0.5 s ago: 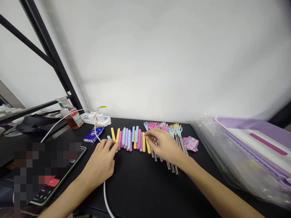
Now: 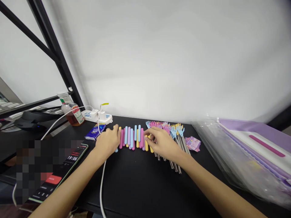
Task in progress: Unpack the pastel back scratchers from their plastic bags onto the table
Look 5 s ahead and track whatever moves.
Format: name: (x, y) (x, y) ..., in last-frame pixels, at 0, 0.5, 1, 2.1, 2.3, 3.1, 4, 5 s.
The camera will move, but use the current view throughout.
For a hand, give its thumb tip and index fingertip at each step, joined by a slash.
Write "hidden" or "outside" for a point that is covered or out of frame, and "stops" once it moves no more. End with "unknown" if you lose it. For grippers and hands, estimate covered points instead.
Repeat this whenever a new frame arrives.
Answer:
left hand: (120, 131)/(117, 129) (125, 124)/(123, 129) (130, 121)/(127, 126) unknown
right hand: (147, 138)/(143, 138) (148, 140)/(146, 142) (146, 141)/(143, 139) (137, 145)/(137, 127) (133, 151)/(133, 125) (135, 151)/(131, 127) (192, 139)/(188, 133) (198, 150)/(186, 136)

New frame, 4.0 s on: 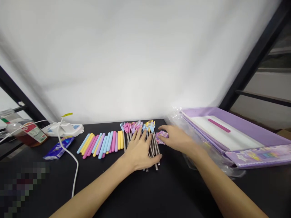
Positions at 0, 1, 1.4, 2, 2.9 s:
left hand: (161, 155)/(153, 133) (157, 150)/(150, 134) (156, 149)/(149, 134) (156, 148)/(149, 132) (161, 149)/(160, 142)
right hand: (160, 135)/(158, 129) (165, 143)/(156, 132) (160, 143)/(157, 132) (169, 142)/(163, 132) (160, 133)/(163, 130)

